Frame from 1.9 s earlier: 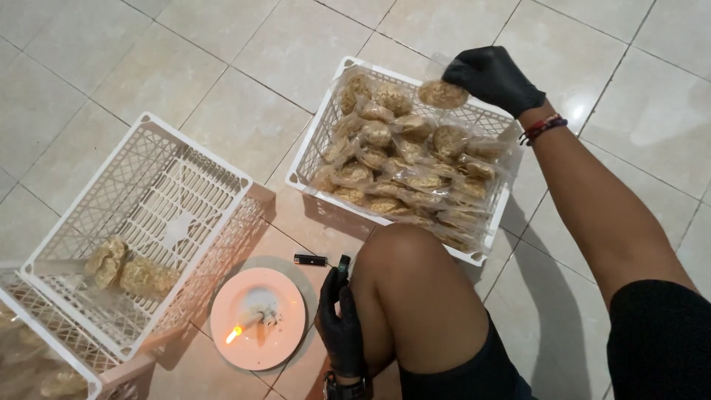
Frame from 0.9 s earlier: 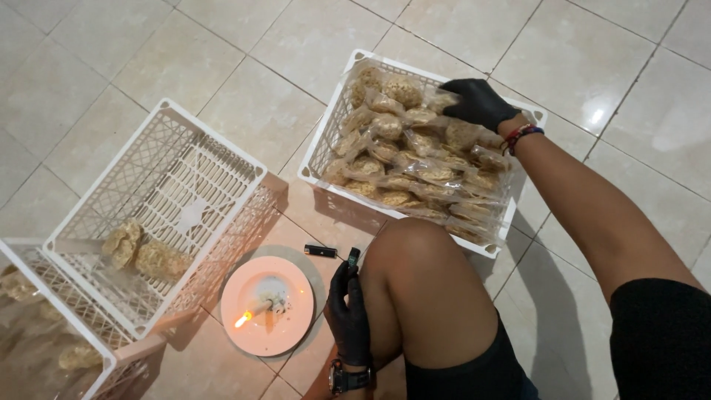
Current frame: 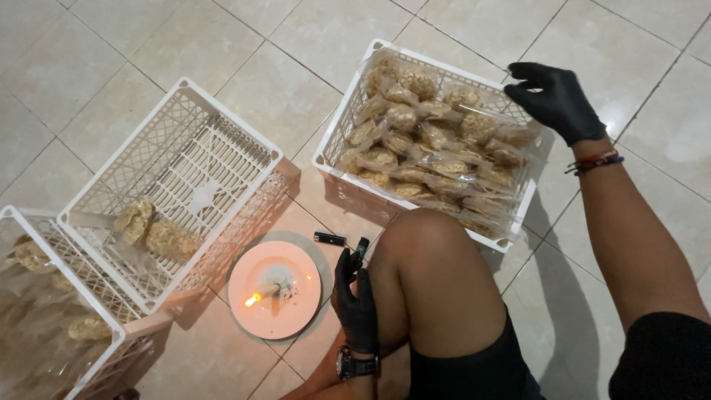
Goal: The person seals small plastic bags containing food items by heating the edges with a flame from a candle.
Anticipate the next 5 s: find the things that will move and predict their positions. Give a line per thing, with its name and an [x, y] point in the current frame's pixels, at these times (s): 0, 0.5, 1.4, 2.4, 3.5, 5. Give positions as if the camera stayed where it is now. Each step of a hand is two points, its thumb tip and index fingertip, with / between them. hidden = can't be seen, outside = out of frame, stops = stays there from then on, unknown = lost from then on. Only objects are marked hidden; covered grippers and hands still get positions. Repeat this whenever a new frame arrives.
clear plastic bag of round crackers: [172, 240] [172, 240] [172, 240] [172, 240] [252, 266] [327, 392]
left hand: [358, 273]/[345, 252] [351, 334]/[334, 310] unknown
right hand: [506, 92]/[511, 69] [533, 97]/[534, 86] [504, 80]/[512, 57] [177, 248]/[207, 231] [237, 228]/[255, 241] [311, 322]/[315, 317]

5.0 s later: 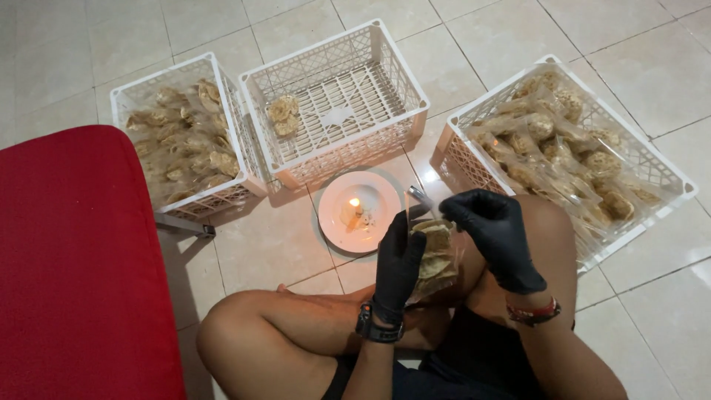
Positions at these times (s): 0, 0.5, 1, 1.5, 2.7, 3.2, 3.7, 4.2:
clear plastic bag of round crackers: [434, 258] [419, 247] [420, 259] [418, 259] [406, 266] [421, 303] [421, 312] [421, 289]
left hand: [426, 222]/[409, 197] [401, 214]/[409, 205] [389, 219]/[397, 210] [398, 219]/[403, 229] [382, 233]/[389, 227] [380, 242]/[391, 230] [386, 249]/[390, 251] [395, 247]/[391, 248]
right hand: [443, 206]/[447, 204] [437, 205]/[438, 204] [422, 209]/[427, 208] [423, 215]/[431, 215] [408, 233]/[407, 219] [426, 238]/[420, 231] [441, 245]/[438, 251] [448, 239]/[438, 249]

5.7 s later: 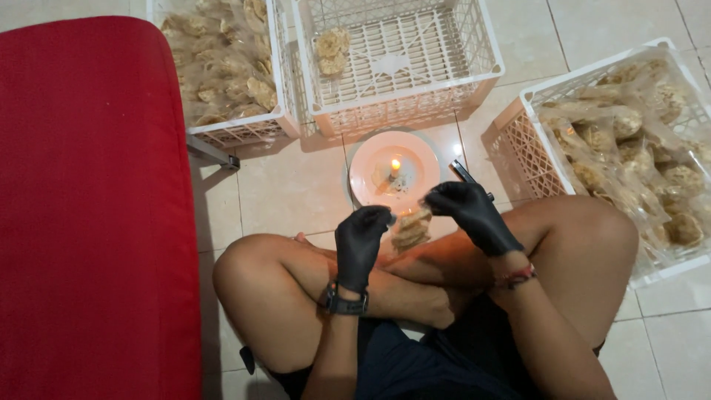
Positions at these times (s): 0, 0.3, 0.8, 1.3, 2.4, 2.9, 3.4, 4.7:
clear plastic bag of round crackers: [411, 229] [407, 215] [403, 205] [406, 214] [409, 226] [399, 223] [399, 204] [400, 213]
left hand: [390, 213]/[387, 209] [389, 202]/[385, 197] [387, 198]/[378, 191] [377, 198]/[377, 197] [403, 212]/[400, 211] [391, 209]/[389, 208] [378, 199]/[375, 198] [358, 198]/[360, 201]
right hand: [424, 196]/[426, 197] [415, 183]/[414, 190] [409, 178]/[416, 180] [409, 181]/[416, 186] [412, 209]/[417, 205] [409, 209]/[414, 206] [410, 185]/[415, 191] [401, 174]/[401, 182]

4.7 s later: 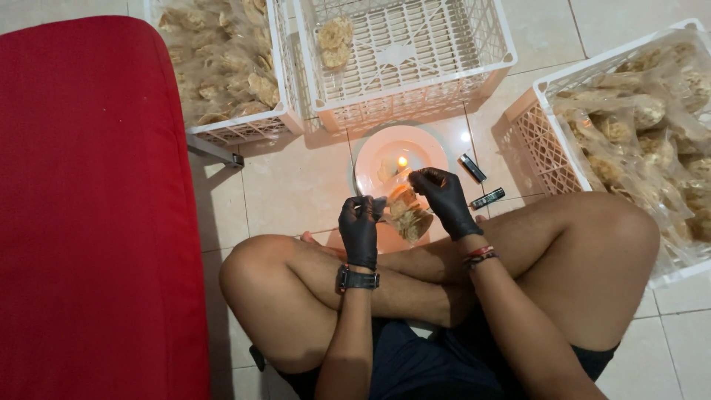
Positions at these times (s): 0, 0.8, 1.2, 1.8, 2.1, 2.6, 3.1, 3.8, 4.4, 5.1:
clear plastic bag of round crackers: [409, 213] [407, 212] [406, 210] [411, 210] [414, 205] [422, 199] [422, 200] [443, 191] [443, 189] [417, 197]
left hand: [366, 198]/[368, 201] [373, 197]/[372, 199] [376, 197]/[372, 200] [377, 193]/[374, 197] [380, 189]/[378, 193] [390, 180]/[387, 185] [390, 179]/[388, 182] [414, 167]/[415, 168] [420, 167]/[415, 166] [390, 176]/[388, 177]
right hand: [409, 173]/[409, 181] [405, 172]/[406, 175] [404, 171]/[404, 176] [406, 168]/[407, 174] [410, 164]/[412, 168] [419, 158]/[423, 160] [423, 158]/[425, 162] [454, 154]/[456, 160] [453, 152]/[455, 158] [423, 157]/[426, 161]

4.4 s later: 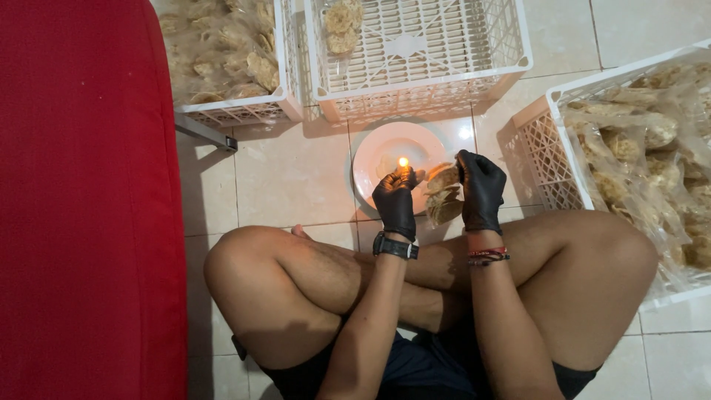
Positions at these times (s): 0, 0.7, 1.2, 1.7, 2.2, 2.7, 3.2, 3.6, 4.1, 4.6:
clear plastic bag of round crackers: [443, 193] [416, 199] [444, 192] [421, 196] [397, 208] [436, 193] [429, 192] [403, 213] [403, 254] [427, 276]
left hand: [422, 169]/[417, 167] [390, 176]/[388, 176] [425, 166]/[420, 166] [400, 175]/[392, 176] [368, 190]/[368, 192] [413, 171]/[407, 171] [408, 171]/[404, 173] [379, 205]/[376, 203] [385, 247]/[381, 250] [414, 256]/[406, 256]
right hand: [457, 157]/[459, 163] [426, 158]/[429, 163] [461, 155]/[462, 162] [432, 160]/[436, 164] [406, 169]/[408, 174] [454, 159]/[455, 166] [444, 161]/[446, 165] [429, 194]/[430, 195] [417, 250]/[422, 234] [425, 258]/[432, 254]

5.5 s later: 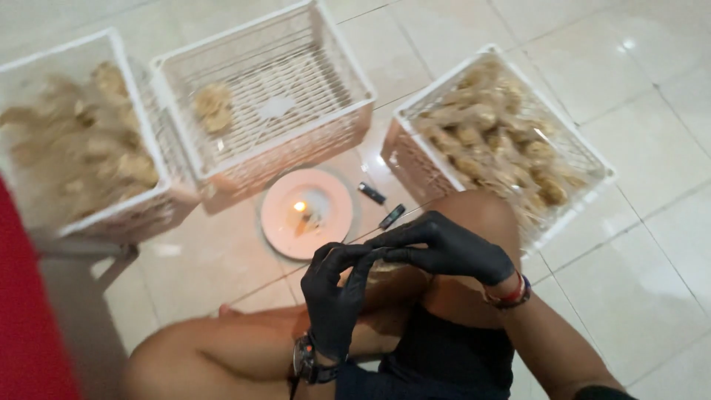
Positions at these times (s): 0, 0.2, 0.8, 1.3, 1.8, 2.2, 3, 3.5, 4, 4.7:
clear plastic bag of round crackers: [389, 267] [434, 223] [614, 147] [598, 148] [582, 144] [578, 151] [574, 162] [564, 154] hidden hidden
left hand: [369, 254]/[367, 257] [389, 237]/[372, 206] [436, 179]/[434, 155] [553, 166]/[565, 144] [560, 242]/[571, 201] [545, 237]/[559, 227] [545, 239]/[557, 230] [520, 277]/[525, 257] [86, 297]/[75, 284] [153, 211]/[151, 204]
right hand: [389, 262]/[368, 242] [457, 201]/[439, 193] [638, 129]/[636, 125] [602, 140]/[601, 134] [565, 150]/[579, 130] [556, 159]/[569, 139] [566, 163]/[578, 151] [630, 189]/[641, 179] [460, 121]/[463, 109] [242, 115]/[233, 116]

